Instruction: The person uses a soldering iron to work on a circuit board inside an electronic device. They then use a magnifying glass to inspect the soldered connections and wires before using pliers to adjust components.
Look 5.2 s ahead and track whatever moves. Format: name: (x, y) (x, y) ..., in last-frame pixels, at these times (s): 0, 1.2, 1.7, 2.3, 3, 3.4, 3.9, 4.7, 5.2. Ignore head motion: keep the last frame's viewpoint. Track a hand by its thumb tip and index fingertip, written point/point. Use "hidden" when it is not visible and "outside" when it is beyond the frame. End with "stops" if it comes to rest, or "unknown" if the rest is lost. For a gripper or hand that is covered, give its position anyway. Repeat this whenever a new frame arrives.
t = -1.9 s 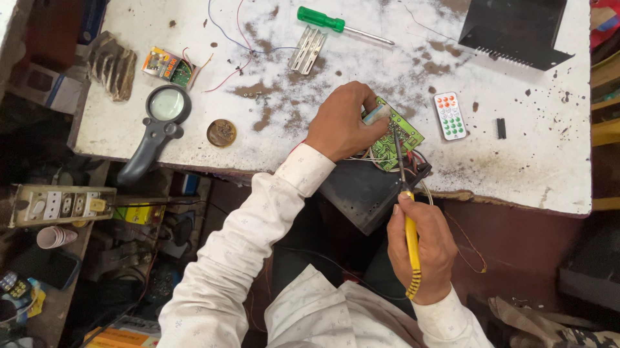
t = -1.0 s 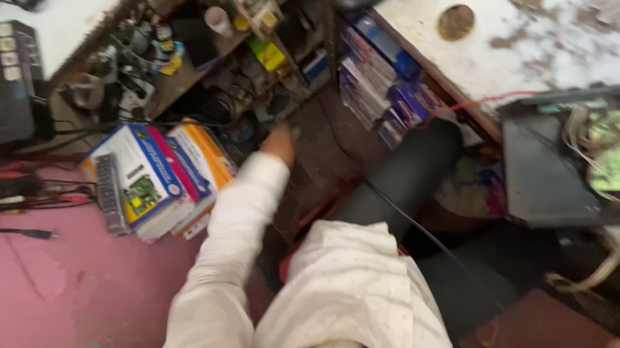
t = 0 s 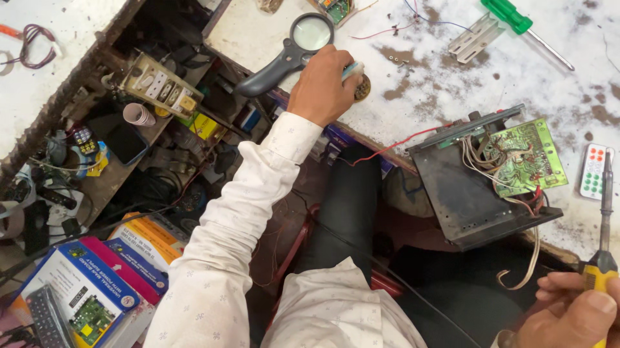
yellow soldering iron: (601, 269) (595, 302) (546, 272) (539, 261) (520, 256) (524, 256) (542, 274) outside (600, 293)
small light-blue tool with white tip: (352, 71) (520, 141) (520, 135) (519, 139) (516, 141) (517, 142) (528, 132) (504, 147) (526, 142)
left hand: (357, 78)/(349, 68) (520, 150)/(492, 135) (523, 144)/(496, 129) (523, 149)/(497, 132) (523, 149)/(499, 136) (521, 152)/(497, 138) (525, 140)/(506, 121) (498, 161)/(485, 138) (535, 153)/(501, 142)
right hand: (594, 312)/(598, 285) (605, 312)/(607, 310) (544, 267)/(558, 262) (532, 254)/(547, 250) (503, 248)/(528, 236) (509, 249)/(532, 240) (533, 275)/(556, 270) outside (599, 301)/(611, 297)

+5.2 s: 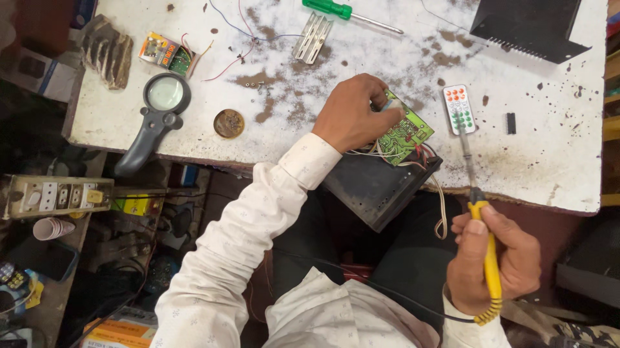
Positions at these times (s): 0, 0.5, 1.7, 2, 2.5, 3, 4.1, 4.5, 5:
yellow soldering iron: (480, 215) (434, 210) (413, 211) stops
right hand: (479, 223)/(489, 215) (429, 210)/(436, 202) (402, 206)/(409, 191) (401, 206)/(408, 191) (403, 209)/(410, 195) (402, 210)/(408, 194) (406, 208)/(412, 195) stops

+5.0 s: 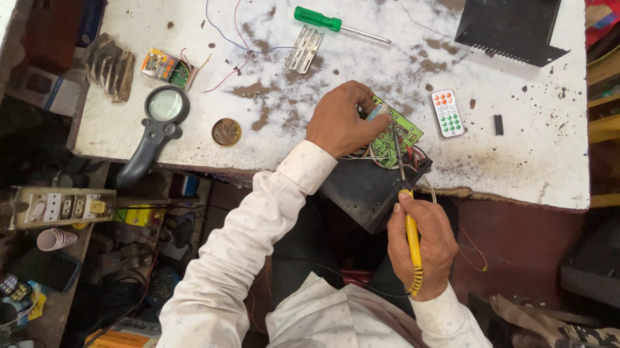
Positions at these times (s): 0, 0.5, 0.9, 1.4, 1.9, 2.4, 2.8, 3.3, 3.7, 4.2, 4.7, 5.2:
yellow soldering iron: (408, 213) (440, 230) (495, 221) (501, 222) (472, 220) (427, 217) (422, 214) (416, 215) (415, 215) (417, 218) (427, 219) (417, 218)
small light-blue tool with white tip: (377, 113) (357, 113) (176, 308) (368, 115) (379, 111) (376, 115) (378, 117) (378, 118) (377, 118) (375, 117) (382, 118) (381, 118)
left hand: (385, 119)/(365, 114) (363, 129)/(343, 124) (194, 272)/(179, 268) (375, 125)/(355, 119) (388, 119)/(363, 115) (385, 122)/(366, 110) (387, 124)/(365, 119) (387, 125)/(365, 120) (385, 125)/(364, 120) (384, 124)/(362, 119) (390, 125)/(364, 124) (389, 124)/(365, 125)
right hand: (400, 208)/(404, 196) (437, 229)/(446, 221) (495, 227)/(511, 216) (503, 232)/(510, 227) (471, 226)/(481, 221) (420, 218)/(424, 205) (413, 211)/(417, 198) (407, 215)/(408, 200) (404, 216)/(405, 200) (409, 215)/(410, 201) (418, 219)/(420, 207) (407, 218)/(409, 204)

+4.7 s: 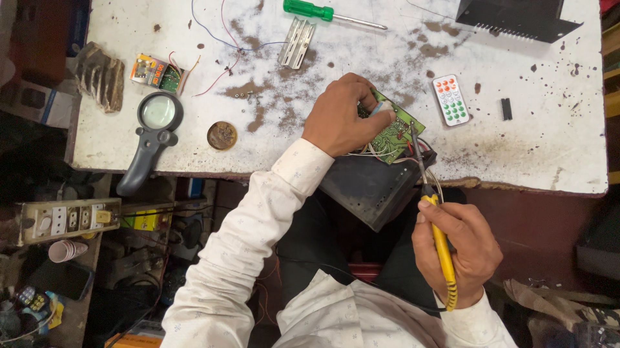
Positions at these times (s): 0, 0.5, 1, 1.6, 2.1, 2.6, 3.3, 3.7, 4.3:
yellow soldering iron: (434, 213) (423, 212) (420, 212) (420, 212) (421, 211) (417, 215) (421, 217) (419, 213) (414, 213)
right hand: (424, 213)/(426, 201) (413, 212)/(414, 198) (409, 211)/(409, 197) (409, 211)/(410, 197) (410, 209)/(412, 194) (405, 214)/(407, 200) (410, 216)/(412, 202) (409, 213)/(411, 199) (403, 211)/(406, 196)

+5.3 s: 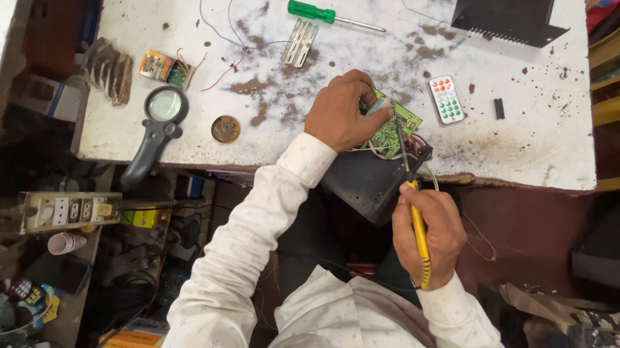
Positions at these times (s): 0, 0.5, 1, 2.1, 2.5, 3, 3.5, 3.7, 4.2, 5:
yellow soldering iron: (415, 205) (481, 200) (504, 204) (430, 210) (425, 208) (422, 205) (421, 205) (413, 207) (407, 209) (406, 209)
small light-blue tool with white tip: (379, 106) (336, 128) (291, 151) (379, 111) stops
left hand: (382, 116)/(360, 115) (210, 265)/(214, 250) (291, 169)/(285, 156) (388, 115)/(365, 117) (388, 114)/(364, 118) (388, 114)/(364, 118) (388, 113)/(364, 118) (388, 112)/(366, 117) (389, 115)/(367, 111) (387, 116)/(366, 112)
right hand: (404, 201)/(407, 188) (477, 205)/(480, 199) (501, 211)/(510, 203) (424, 209)/(425, 197) (416, 207)/(418, 193) (411, 204)/(414, 189) (410, 204)/(411, 189) (403, 207)/(402, 191) (396, 208)/(394, 192) (394, 209)/(395, 192)

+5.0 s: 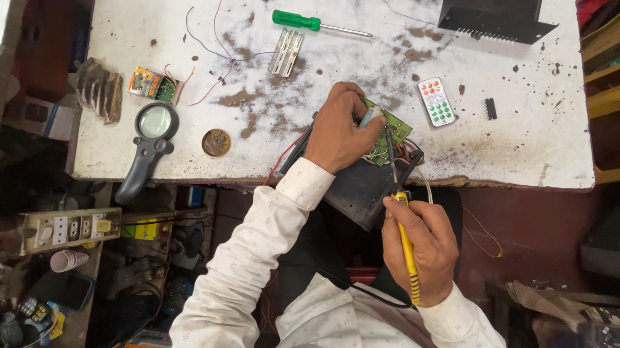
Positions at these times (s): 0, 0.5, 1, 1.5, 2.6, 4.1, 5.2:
yellow soldering iron: (402, 215) (402, 215) (403, 215) (402, 216) (403, 216) (515, 211) (438, 219)
small light-blue tool with white tip: (370, 117) (370, 117) (371, 117) (372, 118) (373, 118) (323, 161) (377, 118)
left hand: (380, 120)/(359, 117) (380, 121)/(359, 120) (380, 121)/(359, 119) (384, 121)/(360, 121) (382, 123)/(360, 122) (315, 182)/(310, 166) (386, 119)/(367, 119)
right hand: (390, 215)/(390, 198) (391, 216)/(391, 199) (391, 216)/(389, 200) (391, 215)/(391, 199) (391, 216)/(393, 199) (511, 231)/(515, 219) (429, 218)/(430, 206)

